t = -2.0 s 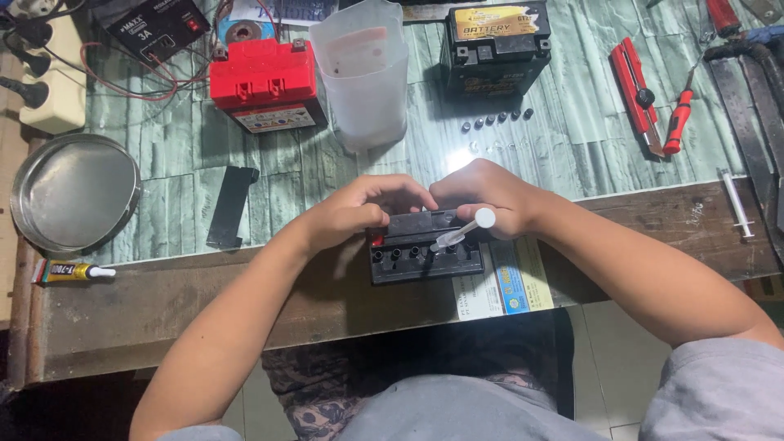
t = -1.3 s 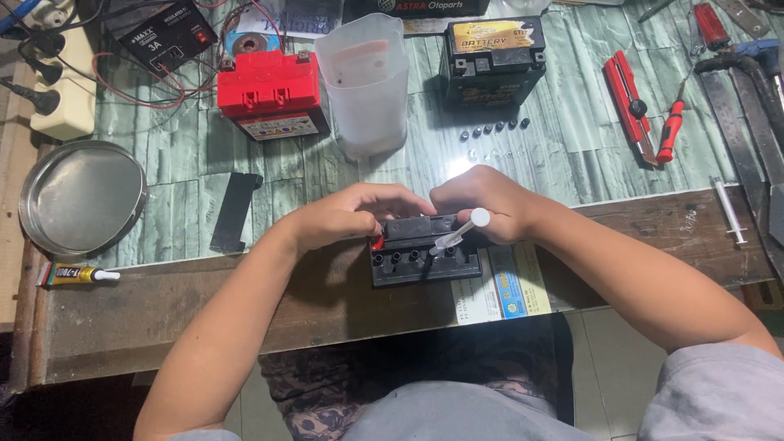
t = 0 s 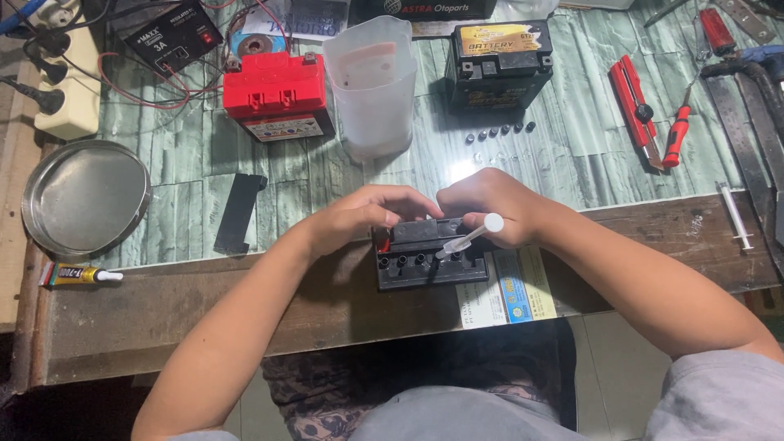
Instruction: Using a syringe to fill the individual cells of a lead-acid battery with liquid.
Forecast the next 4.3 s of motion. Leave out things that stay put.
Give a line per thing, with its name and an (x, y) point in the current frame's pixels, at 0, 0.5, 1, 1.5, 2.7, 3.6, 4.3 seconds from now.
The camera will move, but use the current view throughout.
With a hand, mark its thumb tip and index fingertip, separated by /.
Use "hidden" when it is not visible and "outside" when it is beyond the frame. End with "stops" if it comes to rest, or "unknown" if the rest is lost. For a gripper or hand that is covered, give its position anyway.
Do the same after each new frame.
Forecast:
clear syringe with white plunger and needle: (468, 238) (468, 238) (468, 238) (468, 238) (473, 233) outside (440, 39)
left hand: (395, 220)/(443, 210) (394, 212)/(436, 210) (406, 210)/(432, 215) (403, 206)/(430, 215) stops
right hand: (460, 211)/(440, 223) (468, 221)/(432, 217) (464, 221)/(436, 204) (569, 215)/(436, 219) (482, 220)/(449, 264) outside outside/(447, 38)

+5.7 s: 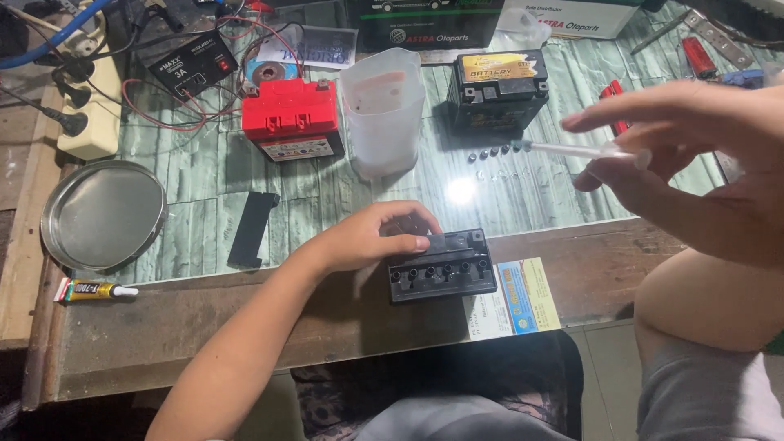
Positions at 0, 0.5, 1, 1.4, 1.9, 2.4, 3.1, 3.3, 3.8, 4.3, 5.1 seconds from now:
clear syringe with white plunger and needle: (578, 152) (508, 179) (445, 249) (411, 247) (393, 251) (397, 250) (395, 271) (393, 273) (402, 266) (401, 264) (408, 263)
left hand: (427, 241)/(437, 236) (372, 194)/(376, 226) (400, 205)/(405, 240) (400, 198)/(409, 239) (398, 199)/(393, 238) (400, 201)/(394, 239) (399, 203)/(406, 232) (400, 203)/(403, 234) (392, 277)/(404, 279) (400, 285)/(410, 281) (399, 323)/(415, 223)
right hand: (606, 152)/(571, 135) (523, 189)/(496, 175) (452, 255)/(432, 235) (414, 258)/(400, 239) (398, 262)/(382, 247) (401, 261)/(385, 249) (400, 282)/(385, 270) (397, 283)/(386, 274) (399, 273)/(396, 259) (393, 246)/(422, 242) (444, 252)/(438, 212)

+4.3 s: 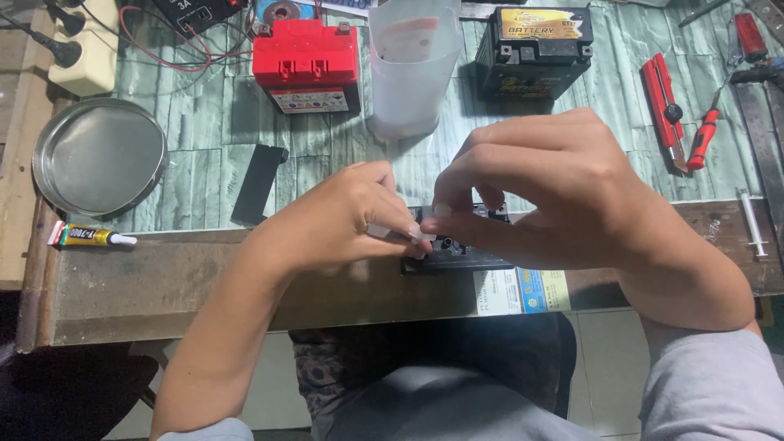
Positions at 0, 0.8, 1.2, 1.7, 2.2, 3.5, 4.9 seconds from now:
left hand: (414, 255)/(425, 251) (411, 293)/(434, 191) (422, 310)/(444, 206) (434, 288)/(443, 204) stops
right hand: (421, 211)/(453, 208) (466, 223)/(463, 179) (480, 200)/(457, 208) (487, 197)/(453, 203) (482, 195)/(453, 203) stops

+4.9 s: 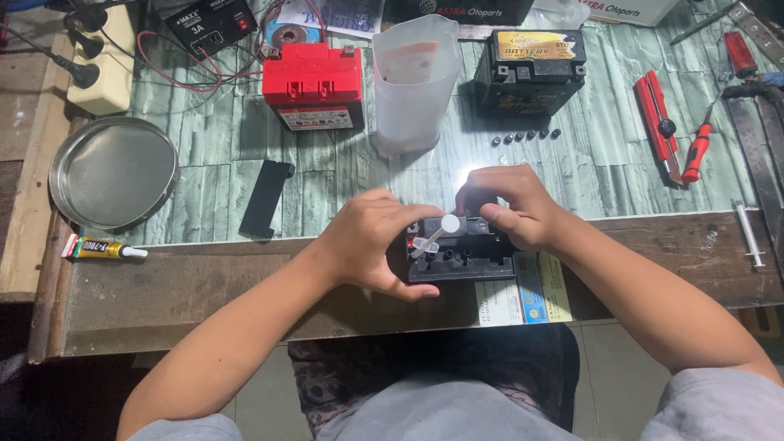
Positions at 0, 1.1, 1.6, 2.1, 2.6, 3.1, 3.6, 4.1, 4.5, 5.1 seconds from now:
left hand: (435, 299)/(440, 218) (401, 260)/(431, 200) (412, 256)/(416, 241) (418, 259)/(415, 247) stops

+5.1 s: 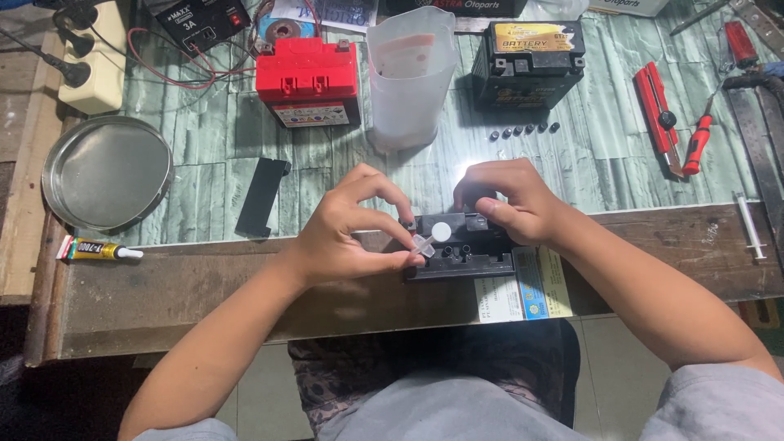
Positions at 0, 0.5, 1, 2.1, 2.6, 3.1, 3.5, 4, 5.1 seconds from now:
clear syringe with white plunger and needle: (425, 245) (428, 244) (422, 239) (425, 237) (427, 238) (412, 238) (429, 239) (423, 239) (508, 196)
left hand: (419, 258)/(412, 248) (420, 258)/(411, 250) (419, 255)/(414, 252) (416, 255)/(415, 253) (418, 253)/(415, 252) (417, 254)/(409, 252) (420, 254)/(414, 253) (423, 287)/(426, 222) (416, 303)/(420, 221)
right hand: (477, 201)/(454, 208) (478, 199)/(454, 208) (477, 199)/(456, 209) (476, 200)/(454, 210) (476, 199)/(455, 209) (476, 198)/(457, 210) (476, 197)/(454, 209) (465, 202)/(454, 182) (655, 108)/(495, 223)

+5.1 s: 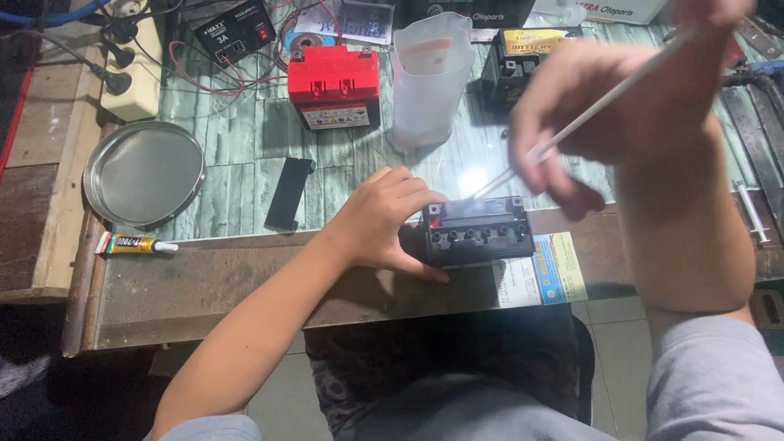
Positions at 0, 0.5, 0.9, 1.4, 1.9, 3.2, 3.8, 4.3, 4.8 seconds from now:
clear syringe with white plunger and needle: (545, 147) (521, 80) (508, 45) (497, 13) hidden (558, 141) (522, 169) (496, 197) (487, 220)

